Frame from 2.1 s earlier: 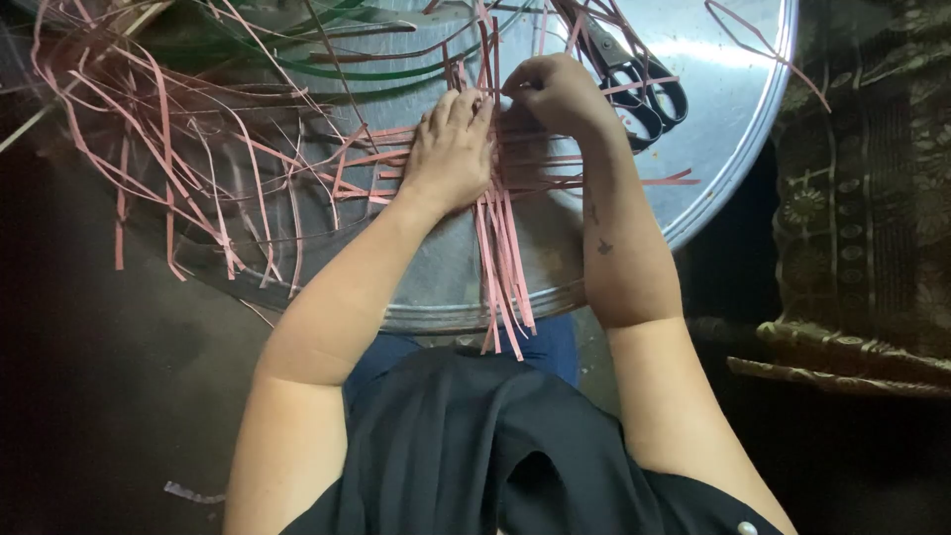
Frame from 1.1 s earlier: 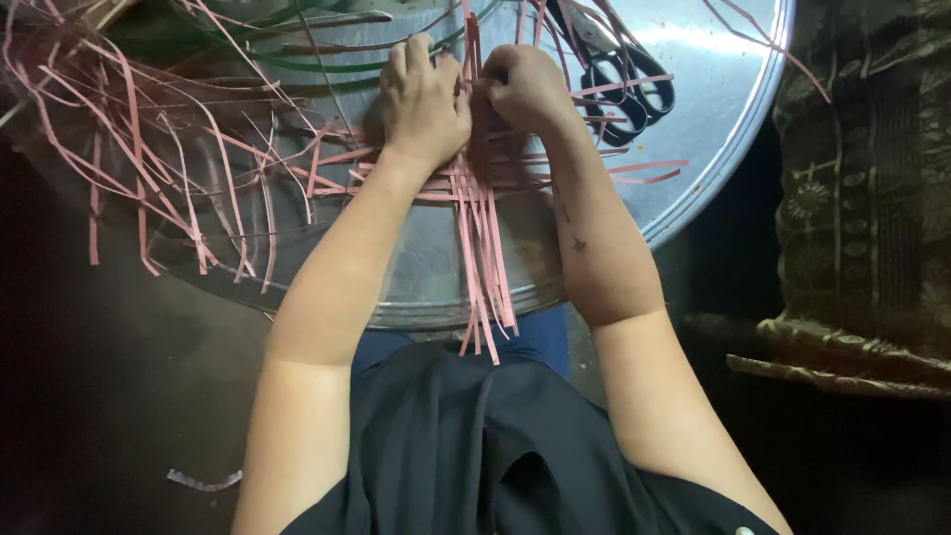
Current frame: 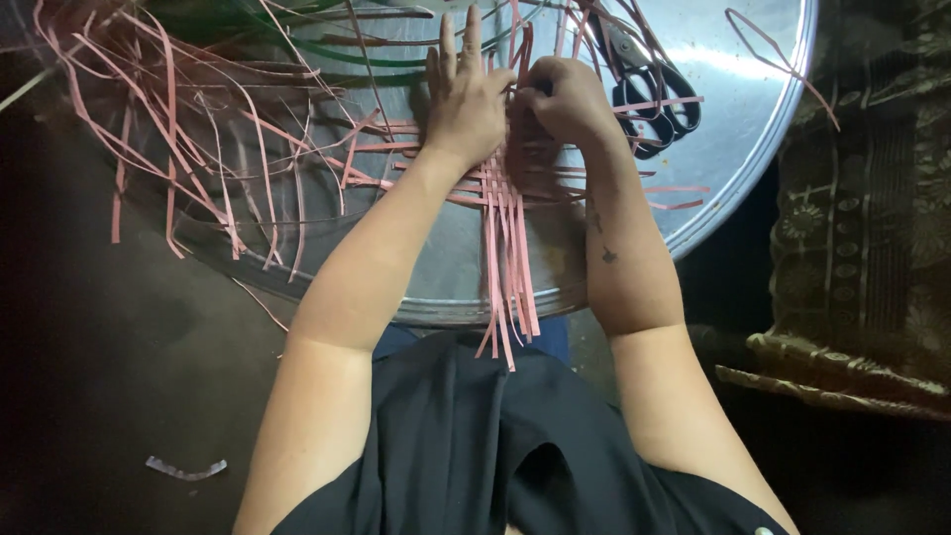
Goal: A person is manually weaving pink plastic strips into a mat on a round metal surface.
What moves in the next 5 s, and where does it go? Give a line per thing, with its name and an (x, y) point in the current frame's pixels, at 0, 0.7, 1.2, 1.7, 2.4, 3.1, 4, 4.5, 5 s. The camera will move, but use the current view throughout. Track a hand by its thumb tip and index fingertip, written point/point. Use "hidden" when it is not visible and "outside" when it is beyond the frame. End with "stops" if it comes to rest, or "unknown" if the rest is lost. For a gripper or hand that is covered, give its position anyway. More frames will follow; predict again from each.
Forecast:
left hand: (497, 89)/(513, 91) (500, 99)/(511, 76) (495, 95)/(512, 85) (509, 87)/(503, 90) (506, 88)/(501, 100) (495, 92)/(489, 100) (487, 86)/(497, 99) (489, 91)/(489, 90) (503, 123)/(499, 127)
right hand: (528, 96)/(523, 92) (521, 96)/(527, 92) (528, 99)/(517, 95) (518, 98)/(522, 102) (520, 99)/(524, 102) (537, 96)/(531, 67) (509, 93)/(513, 90) (517, 96)/(512, 93) (521, 96)/(522, 98)

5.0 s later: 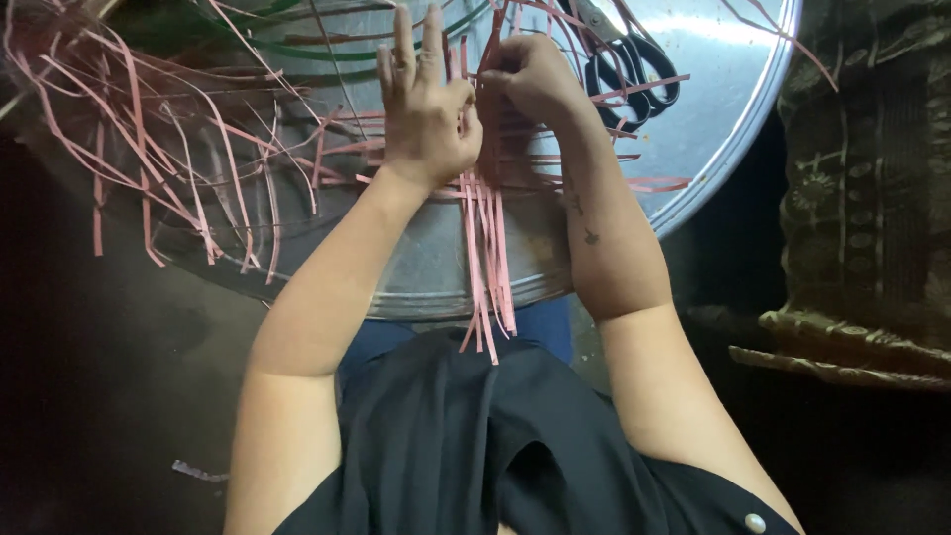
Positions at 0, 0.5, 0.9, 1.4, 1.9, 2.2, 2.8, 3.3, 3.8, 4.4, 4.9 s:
left hand: (466, 106)/(462, 111) (471, 87)/(484, 73) (466, 98)/(485, 58) (462, 93)/(456, 94) (444, 88)/(482, 76) (446, 87)/(473, 90) (473, 94)/(489, 87) (454, 100)/(482, 86) (469, 81)/(476, 61) (457, 87)/(472, 83) (454, 84)/(464, 84)
right hand: (486, 77)/(487, 79) (487, 74)/(485, 72) (487, 76)/(481, 74) (480, 75)/(480, 77) (484, 78)/(484, 78) (488, 80)/(485, 79) (497, 82)/(491, 82) (496, 83)/(490, 82) (487, 81)/(483, 79) (513, 79)/(516, 78) (514, 95)/(507, 97)

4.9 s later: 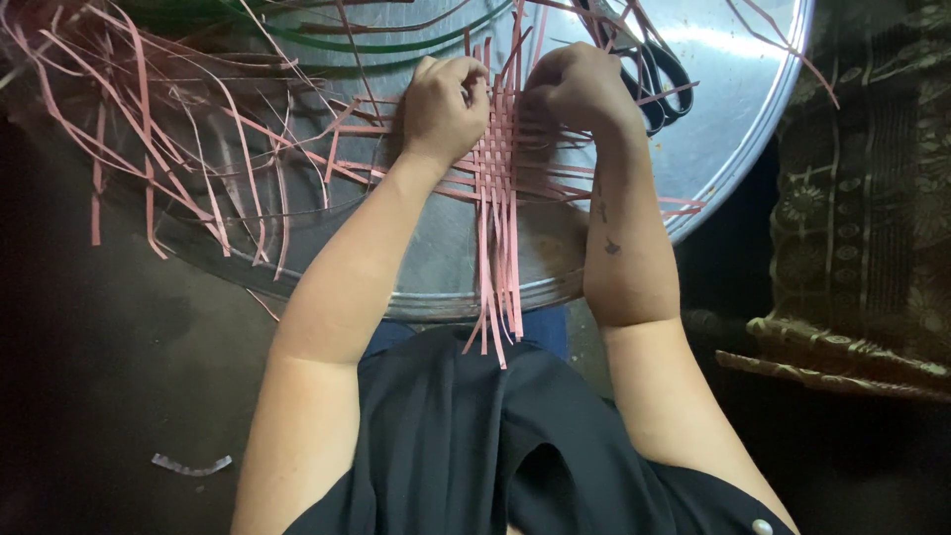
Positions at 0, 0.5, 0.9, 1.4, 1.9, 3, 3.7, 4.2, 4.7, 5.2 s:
left hand: (475, 82)/(484, 82) (465, 77)/(469, 72) (465, 77)/(471, 73) (488, 58)/(489, 54) (479, 54)/(485, 46) (463, 72)/(474, 58) (469, 71)/(489, 54) (484, 51)/(473, 43) (477, 75)/(476, 89) (487, 83)/(478, 97)
right hand: (534, 96)/(526, 97) (532, 70)/(532, 74) (510, 91)/(492, 82) (524, 103)/(496, 92) (522, 92)/(488, 93) (506, 92)/(493, 92) (498, 95)/(494, 93) (491, 93)/(492, 91) (498, 95)/(489, 94) (505, 88)/(497, 87)

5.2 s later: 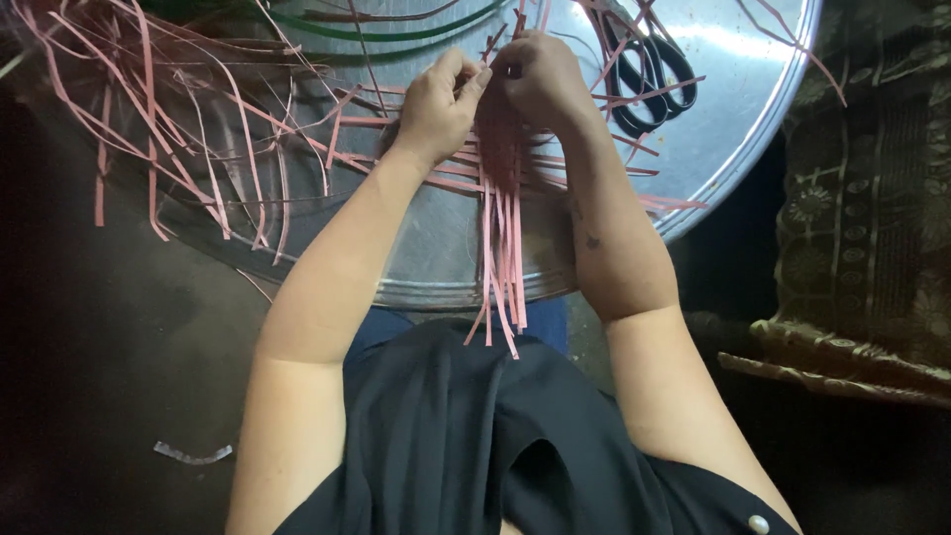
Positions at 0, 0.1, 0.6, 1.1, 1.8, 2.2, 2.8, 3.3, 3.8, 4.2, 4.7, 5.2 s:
left hand: (485, 71)/(477, 85) (483, 72)/(476, 85) (465, 82)/(474, 68) (463, 92)/(475, 57) (464, 103)/(484, 56) (458, 100)/(483, 49) (462, 107)/(483, 54) (461, 108)/(484, 57) (462, 108)/(484, 54) (464, 108)/(485, 50) (478, 100)/(487, 68) (513, 155)/(478, 96)
right hand: (505, 78)/(497, 77) (504, 78)/(491, 75) (555, 86)/(550, 89) (533, 90)/(530, 91) (523, 87)/(523, 87) (560, 92)/(554, 91) (563, 103)/(548, 98) (523, 92)/(523, 92) (554, 85)/(552, 88) (529, 90)/(524, 91) (538, 93)/(526, 89) (535, 95)/(525, 93)

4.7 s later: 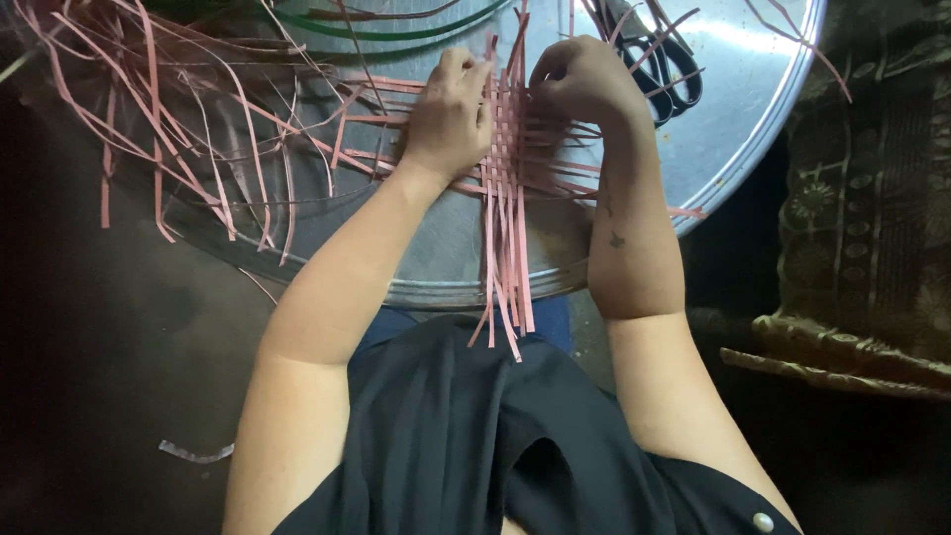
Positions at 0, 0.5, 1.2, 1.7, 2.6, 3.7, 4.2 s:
left hand: (484, 99)/(492, 65) (518, 153)/(483, 94) (522, 153)/(482, 88) (521, 150)/(473, 97) (493, 113)/(473, 90) (491, 111)/(473, 96) (471, 133)/(456, 113)
right hand: (543, 91)/(531, 86) (540, 93)/(530, 90) (533, 105)/(531, 100) (541, 112)/(526, 98) (514, 111)/(522, 100) (505, 115)/(501, 95) (502, 111)/(498, 93)

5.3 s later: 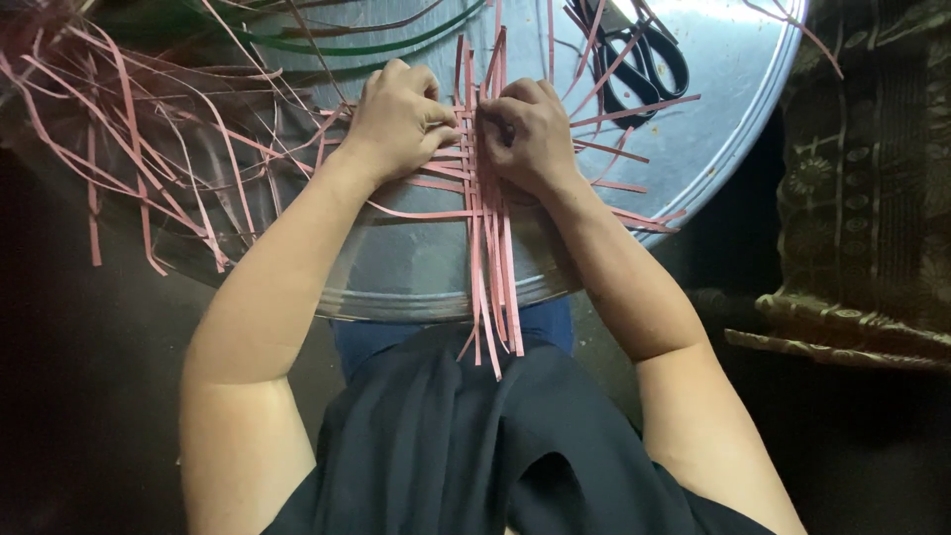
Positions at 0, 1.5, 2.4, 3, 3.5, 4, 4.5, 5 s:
left hand: (464, 134)/(455, 125) (445, 111)/(433, 128) (463, 136)/(452, 107) (471, 132)/(459, 106) (476, 135)/(443, 99) (473, 147)/(450, 123) stops

